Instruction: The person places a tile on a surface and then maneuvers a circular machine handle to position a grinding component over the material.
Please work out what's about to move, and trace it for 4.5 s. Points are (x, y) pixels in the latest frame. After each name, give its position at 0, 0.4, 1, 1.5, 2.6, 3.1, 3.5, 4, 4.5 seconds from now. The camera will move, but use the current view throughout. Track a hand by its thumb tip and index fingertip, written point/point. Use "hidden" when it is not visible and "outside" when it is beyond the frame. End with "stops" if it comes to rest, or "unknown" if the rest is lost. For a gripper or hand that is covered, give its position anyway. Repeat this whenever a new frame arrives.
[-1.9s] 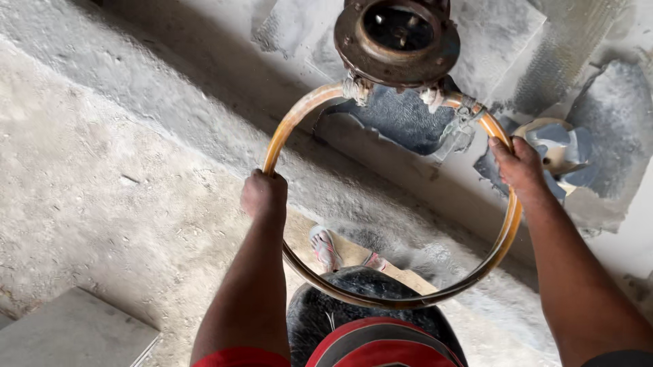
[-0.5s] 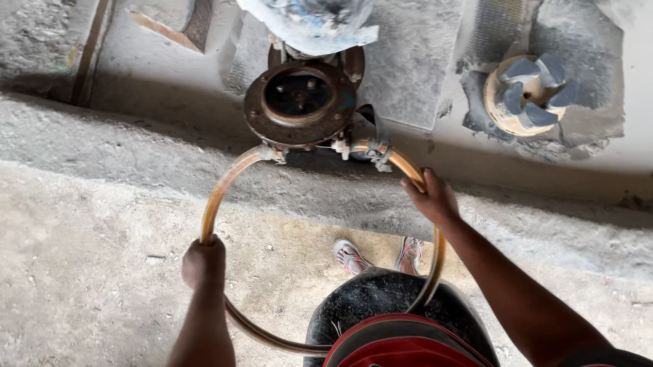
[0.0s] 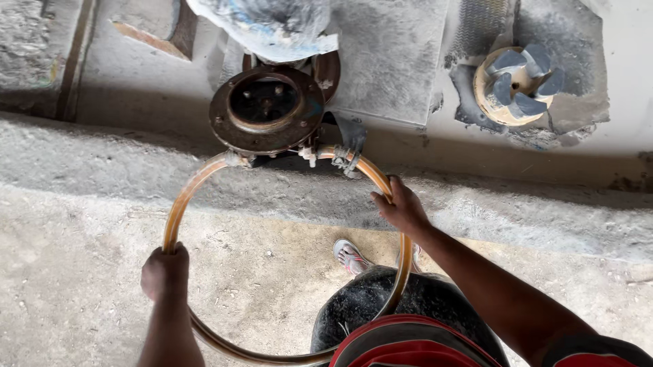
stone grinding machine with orange ring handle: (267, 133) (260, 137) (258, 141) (253, 138) (274, 102) (264, 101) (252, 93) (250, 92) (246, 88)
left hand: (177, 242)/(175, 258) (168, 246)/(161, 260) (163, 249)/(160, 265) (157, 244)/(150, 263) (191, 231)/(187, 242) (206, 224)/(206, 234) (205, 225)/(204, 232) (202, 216)/(200, 225) (200, 217)/(196, 225)
right hand: (374, 195)/(384, 187) (368, 199)/(377, 194) (370, 204)/(375, 199) (368, 200)/(371, 196) (390, 162)/(397, 159) (420, 175)/(421, 177) (417, 169)/(419, 175) (414, 170)/(416, 180) (411, 170)/(413, 176)

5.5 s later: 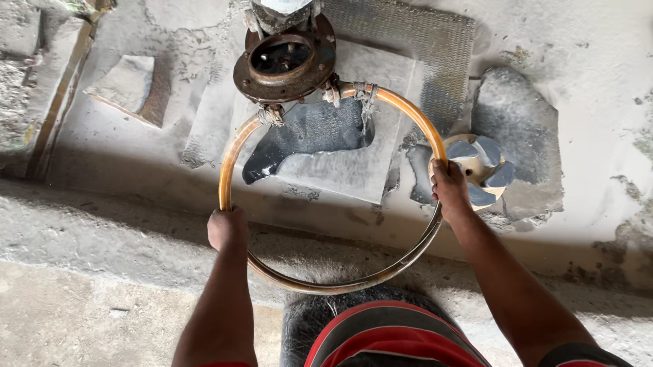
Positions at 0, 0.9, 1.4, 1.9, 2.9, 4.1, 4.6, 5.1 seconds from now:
stone grinding machine with orange ring handle: (286, 84) (295, 79) (290, 70) (289, 77) (323, 118) (335, 165) (322, 190) (325, 183)
left hand: (233, 205)/(230, 215) (249, 200)/(246, 208) (259, 195)/(258, 206) (264, 201)/(263, 212) (283, 239)/(276, 248) (267, 275)/(265, 289) (266, 307)/(268, 324) (274, 300)/(276, 318)
right hand: (435, 161)/(433, 168) (449, 148)/(450, 157) (453, 126)/(452, 134) (453, 122)/(453, 129) (482, 178)/(482, 189) (474, 250)/(474, 251) (471, 262)/(469, 254) (477, 255)/(475, 245)

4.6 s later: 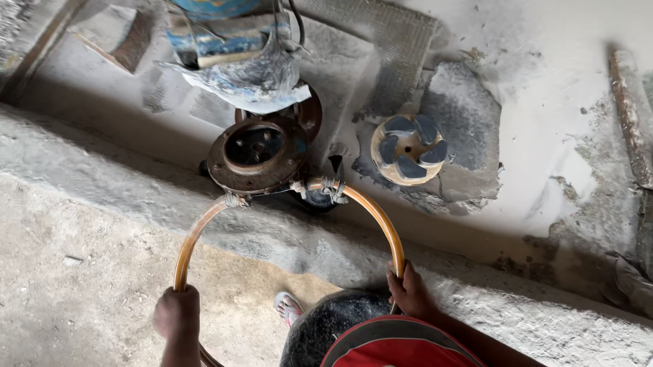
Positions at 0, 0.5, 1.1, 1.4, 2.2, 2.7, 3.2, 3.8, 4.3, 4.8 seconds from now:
stone grinding machine with orange ring handle: (258, 173) (261, 168) (250, 145) (224, 131) (208, 117) (229, 119) (252, 130) (271, 126) (268, 130) (251, 135)
left hand: (183, 283)/(184, 299) (193, 278)/(193, 294) (217, 271)/(214, 278) (207, 263)/(206, 271) (167, 243)/(162, 248) (195, 247)/(192, 250) (227, 256)/(224, 260) (253, 260)/(250, 262) (256, 263)/(252, 263) (249, 270)/(245, 271)
right hand: (386, 275)/(390, 264) (395, 268)/(397, 257) (417, 217)/(422, 223) (406, 189)/(411, 195) (380, 202)/(384, 209) (404, 198)/(408, 204) (433, 196)/(438, 202) (460, 185)/(464, 192) (456, 176)/(459, 183) (438, 169)/(441, 177)

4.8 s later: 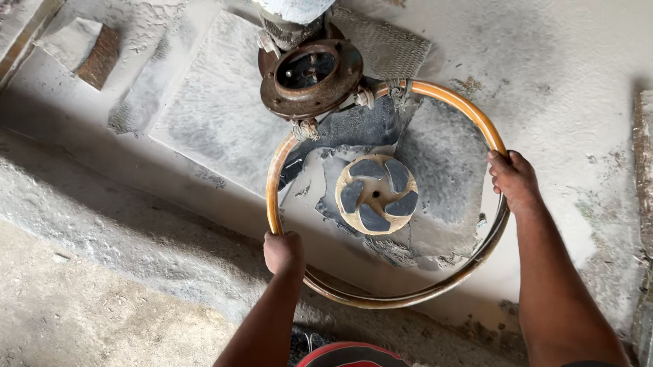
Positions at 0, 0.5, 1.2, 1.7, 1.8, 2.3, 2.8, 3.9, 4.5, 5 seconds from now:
stone grinding machine with orange ring handle: (311, 98) (302, 98) (308, 82) (346, 66) (373, 69) (506, 112) (335, 126) (297, 140) (315, 134) (334, 119)
left hand: (286, 234)/(280, 236) (286, 232)/(280, 234) (287, 217)/(277, 218) (321, 204)/(315, 209) (347, 205)/(344, 210) (425, 240)/(418, 241) (288, 252)/(285, 253) (216, 253)/(212, 255) (250, 261)/(247, 261) (297, 252)/(292, 255)
right hand: (491, 153)/(492, 163) (482, 142)/(485, 151) (485, 132)/(481, 138) (535, 116)/(530, 122) (560, 120)/(550, 125) (605, 178)/(598, 186) (508, 205)/(503, 210) (418, 207)/(427, 202) (461, 189)/(458, 193) (525, 168)/(518, 176)

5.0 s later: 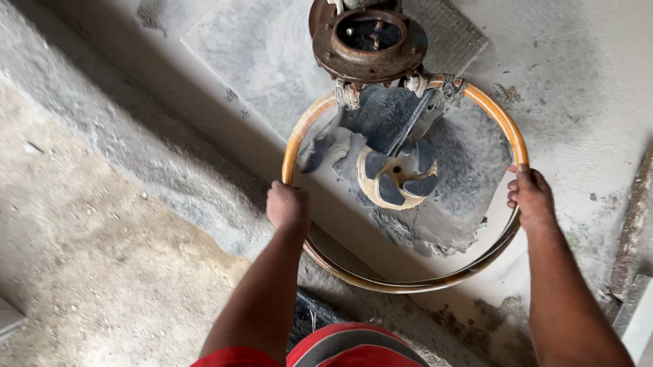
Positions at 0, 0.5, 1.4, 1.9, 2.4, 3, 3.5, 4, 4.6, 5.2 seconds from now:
stone grinding machine with orange ring handle: (369, 63) (384, 66) (372, 86) (363, 83) (362, 87) (353, 90) (351, 89) (355, 85) (348, 88) (341, 94)
left hand: (293, 186)/(285, 189) (314, 191)/(305, 195) (294, 196)/(284, 196) (269, 195)/(264, 195) (262, 195)/(258, 197) (247, 189)/(244, 191) (248, 181)/(244, 182) (250, 176)/(244, 179) (241, 175)/(233, 181) (233, 175)/(220, 176)
right hand: (521, 164)/(511, 170) (540, 167)/(529, 176) (513, 196)/(499, 203) (493, 208)/(480, 217) (489, 218)/(475, 227) (471, 223)/(458, 231) (469, 219)/(458, 228) (471, 214)/(459, 225) (464, 219)/(452, 229) (456, 226)/(445, 234)

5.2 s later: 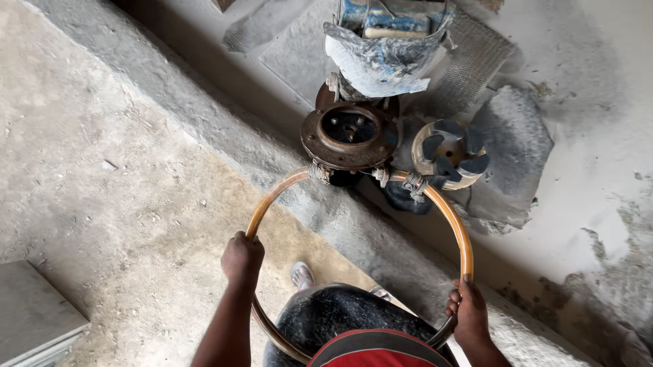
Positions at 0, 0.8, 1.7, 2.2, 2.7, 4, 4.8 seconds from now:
stone grinding machine with orange ring handle: (349, 153) (356, 147) (321, 129) (318, 127) (328, 134) (331, 144) (316, 147)
left hand: (255, 237)/(245, 237) (252, 241)/(242, 228) (214, 211)/(210, 213) (200, 196)/(183, 202) (205, 203)/(192, 212) (221, 219)/(205, 230) (223, 234)/(210, 247)
right hand: (465, 278)/(455, 284) (457, 236)/(454, 235) (415, 226)/(411, 231) (398, 237)/(395, 241) (387, 249)/(420, 229) (403, 250)/(429, 224) (401, 246)/(427, 219)

